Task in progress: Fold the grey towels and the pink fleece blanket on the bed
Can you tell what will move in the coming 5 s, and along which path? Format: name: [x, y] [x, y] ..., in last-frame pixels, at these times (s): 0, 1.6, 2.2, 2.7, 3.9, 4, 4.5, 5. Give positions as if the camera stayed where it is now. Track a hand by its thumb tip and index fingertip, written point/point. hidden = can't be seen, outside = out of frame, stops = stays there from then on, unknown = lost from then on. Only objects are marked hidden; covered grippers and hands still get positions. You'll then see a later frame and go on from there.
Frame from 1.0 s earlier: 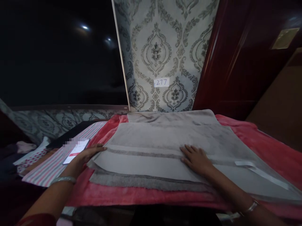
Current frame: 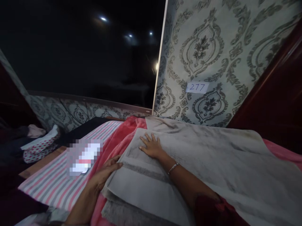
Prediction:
grey plush towel with white label: [208, 176] [240, 196] [257, 198] [257, 196] [245, 194] [245, 193] [246, 192] [231, 179]
left hand: [124, 164]/[127, 157] [200, 170]/[199, 168] [170, 160]/[169, 152] [176, 169]/[166, 157] [178, 175]/[165, 154] [178, 174]/[166, 154] [181, 161]/[175, 150] [193, 169]/[187, 153]
right hand: [139, 147]/[140, 137] [199, 148]/[184, 146] [200, 161]/[193, 149] [207, 165]/[200, 155] [210, 163]/[206, 149] [210, 162]/[204, 149] [204, 155]/[202, 143] [192, 151]/[191, 142]

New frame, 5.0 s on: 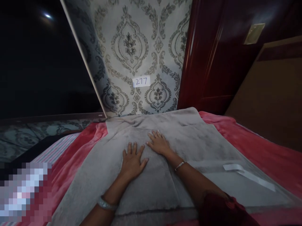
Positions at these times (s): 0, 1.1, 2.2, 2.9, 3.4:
left hand: [146, 160]/[143, 147] [143, 136]/[141, 130] [131, 144]/[127, 140] [132, 151]/[127, 143] [133, 154]/[128, 144]
right hand: [147, 143]/[148, 135] [146, 136]/[147, 130] [203, 163]/[197, 152] [162, 150]/[158, 140] [166, 151]/[162, 141]

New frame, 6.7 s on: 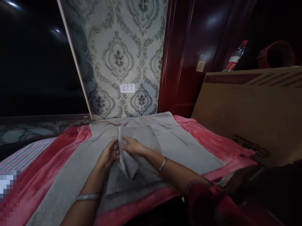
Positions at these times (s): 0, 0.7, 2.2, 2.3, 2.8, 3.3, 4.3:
left hand: [119, 140]/[122, 140] [120, 152]/[119, 141] [131, 138]/[131, 133] [131, 138]/[131, 132] [131, 139]/[130, 132] [131, 137]/[127, 132] [119, 147]/[111, 143]

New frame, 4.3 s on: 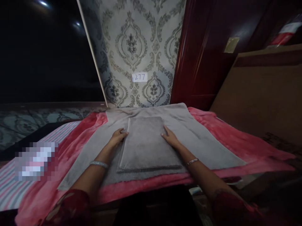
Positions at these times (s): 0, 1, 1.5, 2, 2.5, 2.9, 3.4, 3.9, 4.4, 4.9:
grey plush towel with white label: [147, 141] [144, 140] [143, 132] [168, 118] [156, 144] [154, 145] [155, 141] [148, 143] stops
left hand: [129, 133]/[123, 129] [129, 137]/[126, 131] [128, 138]/[129, 122] [117, 110]/[116, 102] [136, 112]/[134, 112] [133, 122]/[132, 122] [134, 122]/[133, 117] [144, 126]/[144, 117] [150, 141]/[149, 131] [162, 169]/[163, 150]
right hand: [162, 134]/[162, 126] [143, 162]/[134, 144] [162, 142]/[147, 131] [198, 109]/[193, 98] [184, 139]/[182, 144] [180, 139]/[180, 139] [181, 136]/[182, 133] [166, 150]/[165, 147] [167, 157]/[170, 155] [163, 144]/[160, 135]

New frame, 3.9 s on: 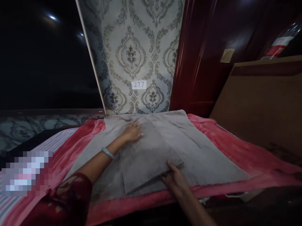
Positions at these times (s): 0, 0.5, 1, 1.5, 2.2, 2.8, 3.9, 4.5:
left hand: [142, 134]/[143, 125] [148, 151]/[148, 140] [161, 183]/[162, 161] [154, 171]/[158, 174] [140, 133]/[140, 128] [141, 133]/[141, 128] [129, 135]/[132, 132] [143, 127]/[146, 125]
right hand: [165, 161]/[165, 158] [166, 171]/[169, 168] [163, 155]/[159, 145] [159, 156]/[155, 148] [144, 168]/[137, 155] [151, 197]/[138, 180] [133, 156]/[129, 146] [150, 142]/[145, 137]

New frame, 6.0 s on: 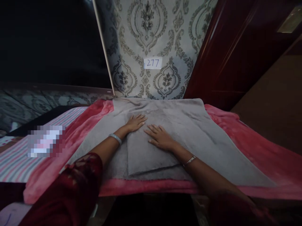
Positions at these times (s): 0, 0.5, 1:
right hand: [148, 140]/[144, 130] [153, 168]/[146, 155] [132, 170]/[124, 159]

